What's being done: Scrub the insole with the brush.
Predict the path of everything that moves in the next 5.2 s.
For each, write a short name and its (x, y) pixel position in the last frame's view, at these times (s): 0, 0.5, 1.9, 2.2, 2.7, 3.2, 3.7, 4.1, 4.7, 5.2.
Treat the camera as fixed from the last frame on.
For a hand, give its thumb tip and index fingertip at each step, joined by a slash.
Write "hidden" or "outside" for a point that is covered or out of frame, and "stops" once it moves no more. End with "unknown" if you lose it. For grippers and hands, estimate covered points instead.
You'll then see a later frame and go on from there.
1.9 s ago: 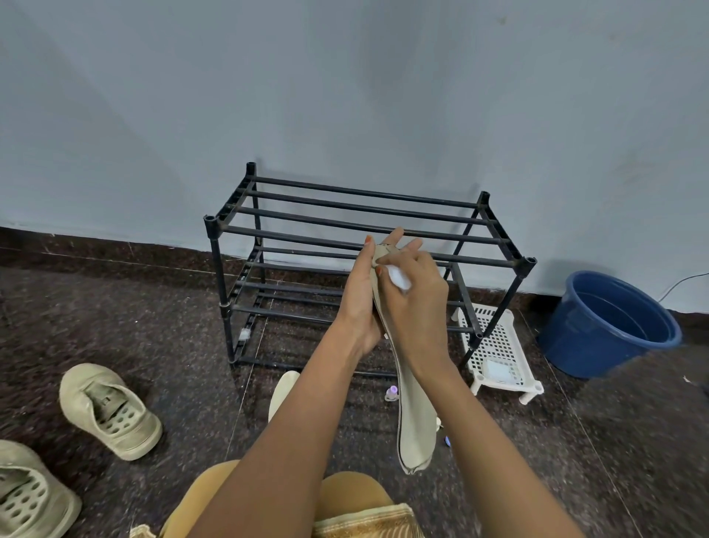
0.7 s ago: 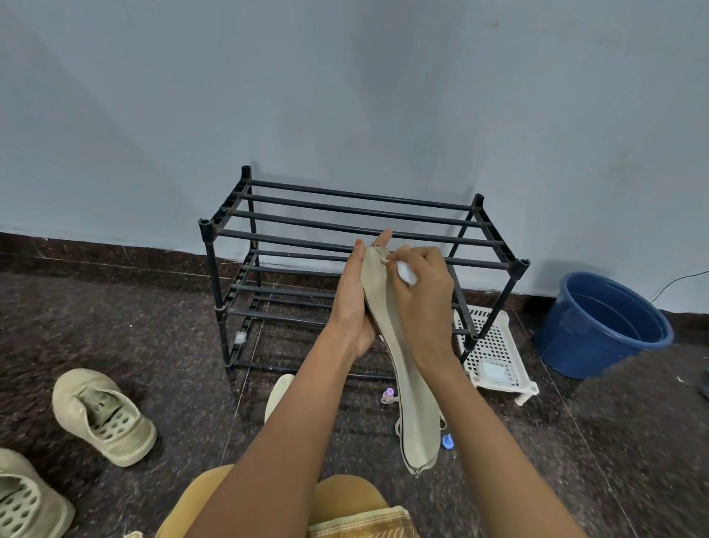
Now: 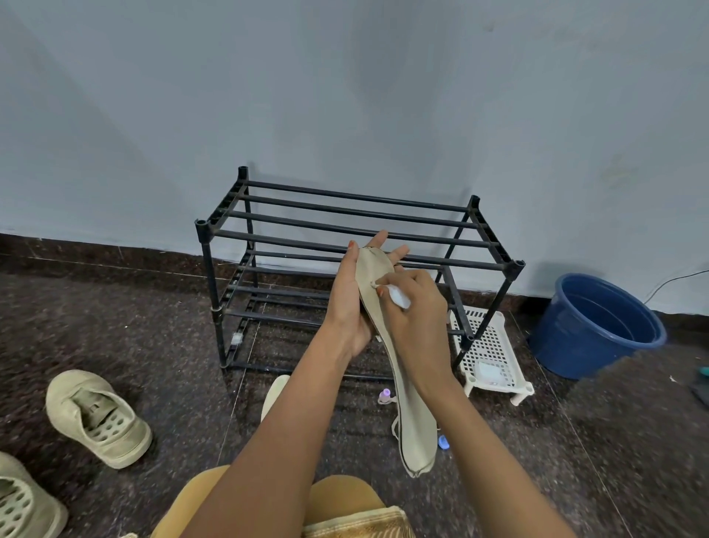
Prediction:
beige insole: (400, 364) (406, 356) (401, 358) (399, 360) (399, 363) (390, 361) (396, 364) (396, 368) (398, 359) (385, 359)
small white brush: (398, 296) (409, 279) (419, 297) (409, 293) (401, 290) (389, 307) (398, 269) (387, 287) (401, 289) (384, 310)
left hand: (354, 244)/(390, 238) (350, 245)/(392, 243) (353, 244)/(399, 253) (358, 245)/(405, 255) (363, 245)/(409, 253) (360, 244)/(403, 250) (369, 245)/(411, 260) (364, 247)/(406, 254) (356, 243)/(401, 246) (348, 240)/(388, 238)
right hand: (382, 285)/(374, 277) (392, 268)/(386, 258) (405, 285)/(400, 276) (395, 281)/(388, 271) (387, 281)/(379, 274) (368, 297)/(359, 291) (388, 260)/(382, 248) (372, 277)/(361, 264) (390, 281)/(384, 270) (363, 301)/(354, 293)

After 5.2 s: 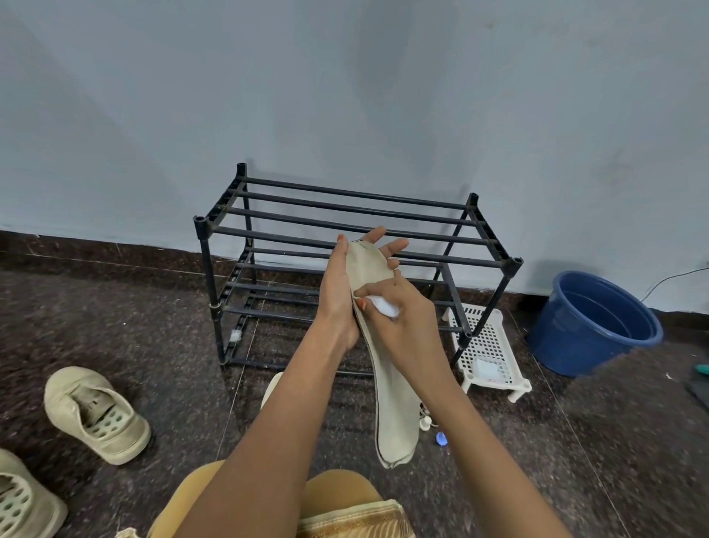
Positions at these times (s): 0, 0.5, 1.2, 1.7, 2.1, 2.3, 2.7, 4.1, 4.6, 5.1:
beige insole: (383, 355) (391, 351) (394, 353) (386, 345) (387, 319) (384, 324) (373, 329) stops
small white brush: (382, 306) (397, 292) (395, 288) (397, 297) (414, 269) (398, 276) (379, 296) (381, 299) (382, 282) (380, 298)
left hand: (346, 236)/(387, 235) (347, 236)/(392, 235) (346, 235)/(395, 237) (345, 231)/(387, 234) (352, 229)/(402, 244) (345, 229)/(401, 245) (331, 226)/(396, 236) (339, 230)/(394, 235) (341, 231)/(395, 234) (337, 230)/(388, 232)
right hand: (361, 298)/(353, 290) (387, 287)/(382, 274) (380, 278)/(375, 272) (377, 290)/(371, 283) (390, 260)/(385, 256) (374, 268)/(369, 261) (355, 289)/(346, 283) (355, 292)/(347, 288) (362, 275)/(357, 269) (358, 289)/(349, 282)

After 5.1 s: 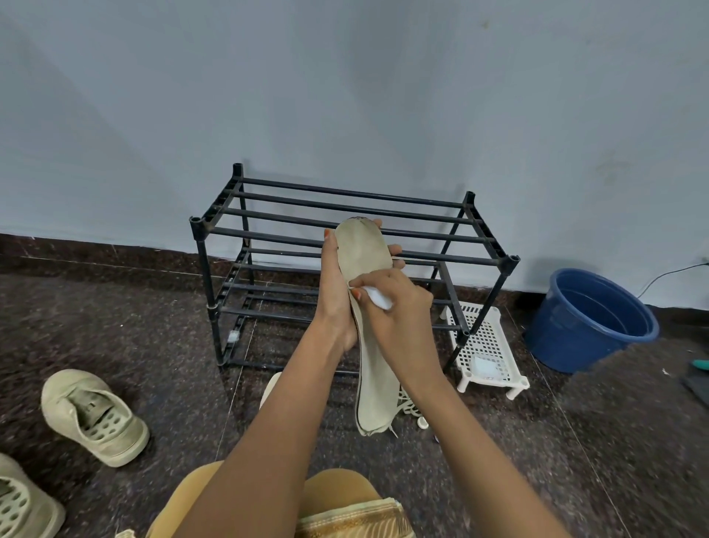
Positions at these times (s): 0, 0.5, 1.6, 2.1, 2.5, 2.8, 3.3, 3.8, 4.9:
small white brush: (377, 297) (392, 275) (395, 259) (380, 292) (400, 269) (391, 286) (403, 270) (408, 286) (402, 298)
left hand: (333, 230)/(384, 231) (338, 231)/(390, 232) (345, 232)/(398, 237) (338, 231)/(393, 234) (366, 237)/(403, 256) (344, 231)/(404, 248) (353, 231)/(399, 247) (345, 233)/(412, 251) (333, 229)/(392, 235)
right hand: (355, 288)/(346, 281) (374, 264)/(370, 258) (381, 251)/(379, 242) (360, 283)/(353, 272) (386, 261)/(384, 253) (376, 276)/(371, 268) (388, 262)/(385, 256) (389, 277)/(384, 272) (384, 289)/(376, 279)

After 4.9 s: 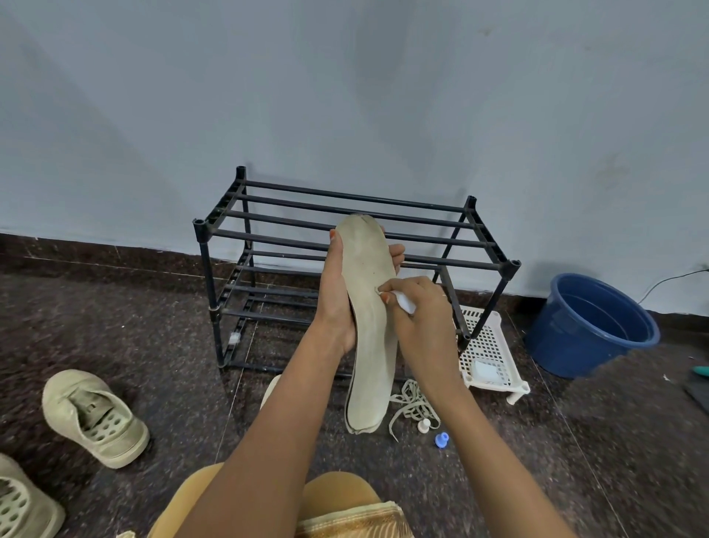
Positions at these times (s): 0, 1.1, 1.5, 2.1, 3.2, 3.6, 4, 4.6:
small white brush: (403, 302) (394, 296) (384, 304) (379, 305) (377, 305) (381, 297) (378, 316) (384, 302)
left hand: (336, 232)/(395, 239) (331, 231)/(395, 240) (326, 231)/(395, 239) (334, 234)/(394, 242) (330, 234)/(386, 241) (325, 235)/(381, 238) (322, 235)/(376, 235) (316, 235)/(373, 233)
right hand: (386, 292)/(378, 282) (378, 286)/(369, 277) (364, 295)/(356, 288) (360, 296)/(349, 290) (355, 296)/(346, 291) (364, 288)/(356, 281) (357, 306)/(348, 301) (364, 292)/(357, 285)

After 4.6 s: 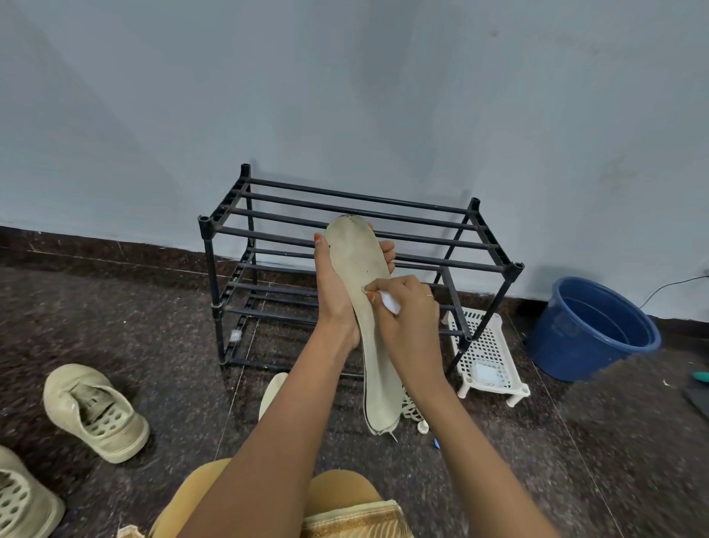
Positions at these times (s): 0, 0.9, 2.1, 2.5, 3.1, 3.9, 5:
beige insole: (368, 322) (385, 300) (365, 285) (362, 280) (359, 279) (360, 282) (364, 286)
small white brush: (389, 302) (424, 276) (384, 298) (379, 300) (379, 296) (382, 302) (385, 313)
left hand: (323, 233)/(379, 233) (312, 234)/(397, 235) (318, 233)/(408, 252) (319, 234)/(402, 255) (318, 235)/(398, 251) (315, 233)/(399, 250) (324, 228)/(395, 246)
right hand: (369, 291)/(362, 284) (397, 262)/(396, 258) (364, 292)/(356, 286) (358, 292)/(349, 285) (356, 290)/(348, 283) (360, 292)/(353, 285) (366, 304)/(355, 295)

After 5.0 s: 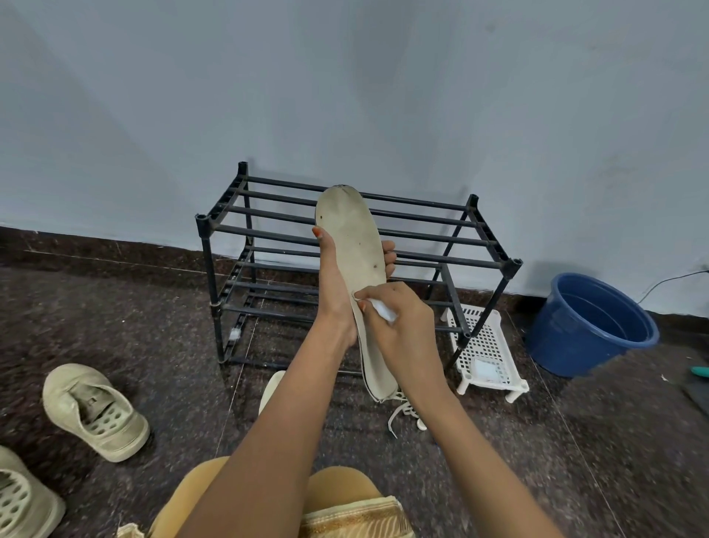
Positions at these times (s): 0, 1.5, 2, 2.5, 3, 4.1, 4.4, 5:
beige insole: (361, 283) (371, 295) (362, 293) (358, 294) (356, 294) (359, 285) stops
small white brush: (383, 310) (404, 290) (405, 305) (393, 311) (389, 307) (378, 314) (380, 297) (379, 318)
left hand: (321, 225)/(392, 243) (322, 232)/(407, 247) (304, 234)/(383, 236) (303, 235)/(380, 240) (305, 233)/(382, 239) (312, 230)/(387, 240) (314, 231)/(392, 243) (308, 231)/(384, 238)
right hand: (364, 301)/(352, 292) (387, 281)/(382, 274) (385, 296)/(378, 286) (375, 300)/(368, 289) (373, 297)/(363, 287) (355, 302)/(346, 296) (362, 289)/(353, 280) (355, 308)/(346, 304)

